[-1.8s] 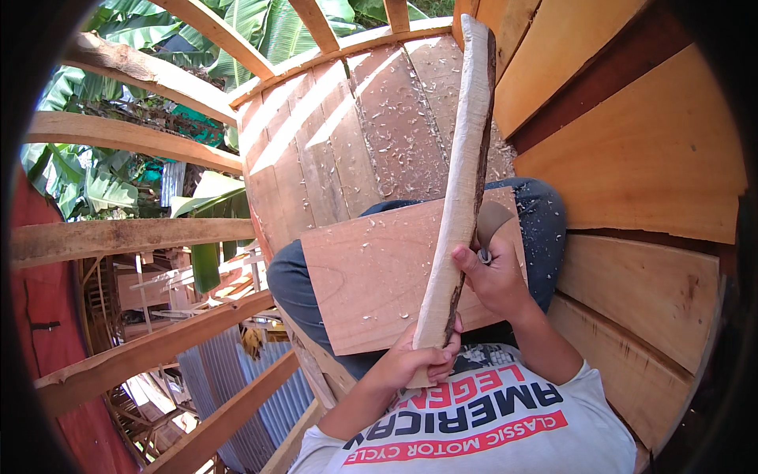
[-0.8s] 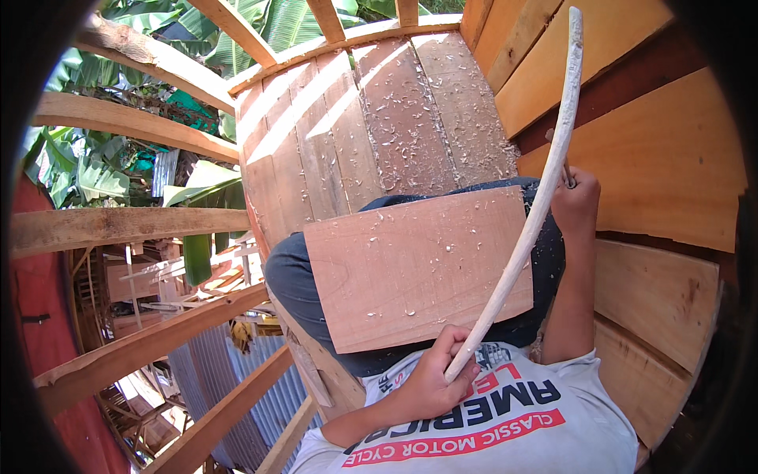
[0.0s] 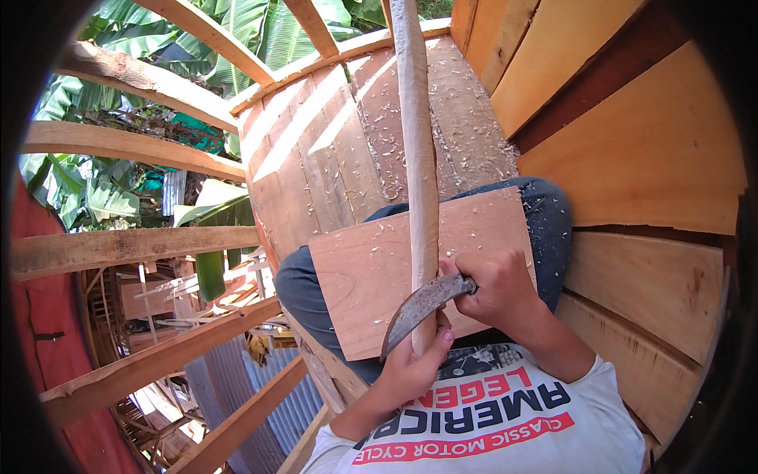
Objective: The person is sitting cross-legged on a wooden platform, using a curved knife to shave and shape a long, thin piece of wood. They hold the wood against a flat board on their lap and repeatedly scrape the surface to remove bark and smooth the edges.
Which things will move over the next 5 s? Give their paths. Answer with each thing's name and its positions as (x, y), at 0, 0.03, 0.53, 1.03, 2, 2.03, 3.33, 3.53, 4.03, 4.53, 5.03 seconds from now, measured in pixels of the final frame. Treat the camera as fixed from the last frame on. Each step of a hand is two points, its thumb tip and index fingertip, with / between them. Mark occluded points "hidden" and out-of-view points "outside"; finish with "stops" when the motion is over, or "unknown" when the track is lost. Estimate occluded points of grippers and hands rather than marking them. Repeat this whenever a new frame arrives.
long pale wooden stick: (422, 172) (422, 172) (413, 174) (514, 188) (484, 181) (490, 180) (440, 193) (443, 201) (441, 205) stops
curved knife: (434, 295) (436, 294) (438, 292) (541, 164) (491, 273) (494, 273) (447, 256) (441, 276) (465, 246) (460, 237) (478, 203)
left hand: (450, 335)/(438, 305) (450, 334)/(438, 304) (446, 330)/(439, 307) (468, 355)/(461, 323) (463, 353)/(455, 315) (465, 353)/(457, 316) (448, 343)/(446, 303) (446, 344)/(452, 304) (447, 345)/(455, 303) (441, 351)/(451, 305) (437, 353)/(450, 308)
right hand: (447, 268)/(464, 276) (446, 268)/(463, 276) (457, 256)/(472, 269) (539, 175)/(545, 185) (500, 225)/(514, 246) (503, 224)/(516, 245) (455, 273)/(468, 261) (481, 299)/(479, 269) (495, 277)/(498, 255) (485, 275)/(494, 258) (499, 249)/(509, 235)

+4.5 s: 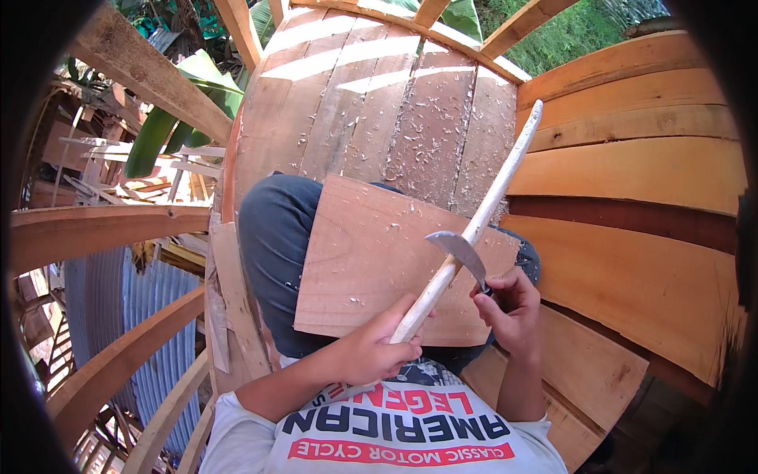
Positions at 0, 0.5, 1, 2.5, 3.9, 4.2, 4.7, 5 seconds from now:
long pale wooden stick: (481, 219) (483, 225) (479, 225) (499, 247) (487, 231) (496, 235) (490, 238) (484, 239)
curved knife: (468, 255) (497, 236) (494, 233) (454, 313) (443, 292) (444, 298) (435, 313) (459, 278)
left hand: (417, 354)/(434, 312) (416, 355)/(435, 315) (412, 350)/(431, 307) (415, 369)/(439, 329) (405, 356)/(431, 317) (422, 365)/(439, 319) (404, 367)/(432, 319) (403, 370)/(433, 321)
right hand: (475, 299)/(488, 288) (495, 283)/(508, 276) (491, 274)/(502, 276) (460, 322)/(478, 320) (470, 318)/(487, 306) (478, 306)/(492, 296) (464, 303)/(474, 302) (475, 283)/(483, 288)

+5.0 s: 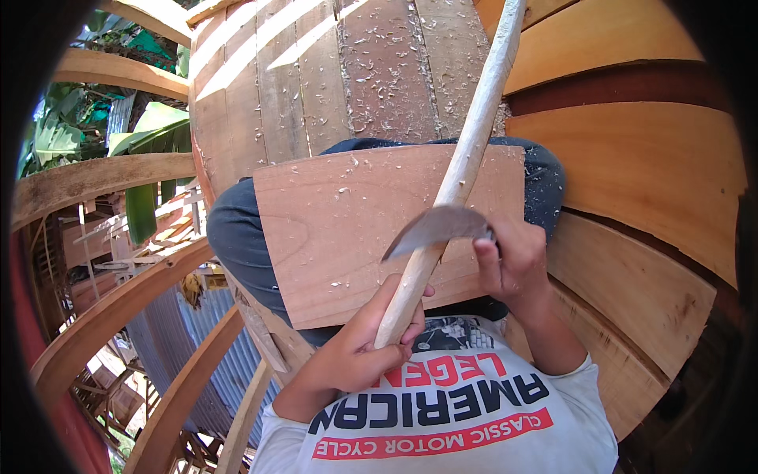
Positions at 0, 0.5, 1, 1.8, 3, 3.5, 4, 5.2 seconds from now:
long pale wooden stick: (464, 166) (465, 171) (461, 171) (455, 164) (444, 185) (438, 191) (426, 200) (427, 202)
curved knife: (450, 223) (435, 263) (440, 237) (459, 175) (451, 215) (417, 259) (485, 181) (512, 159)
left hand: (404, 352)/(430, 285) (400, 353)/(427, 288) (399, 357)/(426, 294) (391, 348)/(413, 284) (388, 333)/(407, 281) (384, 334)/(405, 280) (377, 333)/(403, 281) (381, 337)/(408, 284)
right hand: (470, 226)/(487, 225) (449, 260)/(472, 251) (462, 242)/(479, 240) (475, 208)/(480, 218) (465, 235)/(495, 241) (437, 269)/(474, 267) (484, 211)/(506, 225) (505, 194)/(522, 210)

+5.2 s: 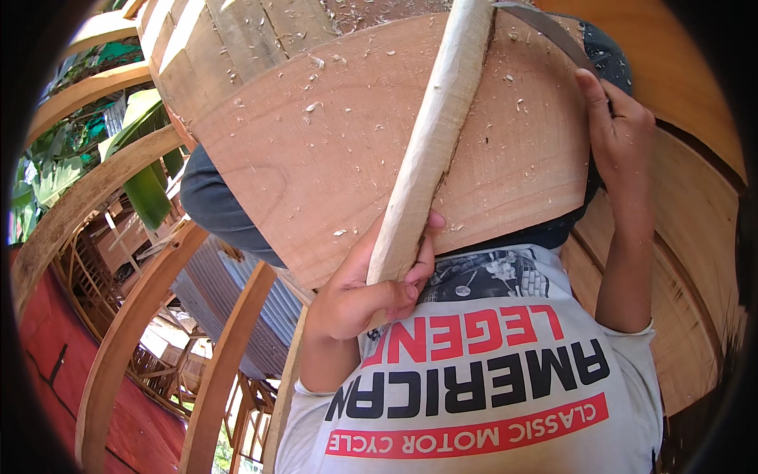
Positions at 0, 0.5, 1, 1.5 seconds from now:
long pale wooden stick: (448, 101) (458, 100) (475, 81) (478, 81)
curved knife: (559, 38) (463, 145) (487, 101) (485, 102)
left hand: (406, 297)/(437, 217) (420, 288)/(447, 202) (440, 291)/(449, 213) (433, 289)/(454, 208)
right hand: (559, 85)/(582, 108) (492, 155)/(542, 159) (512, 132)/(553, 143) (507, 155)/(548, 156)

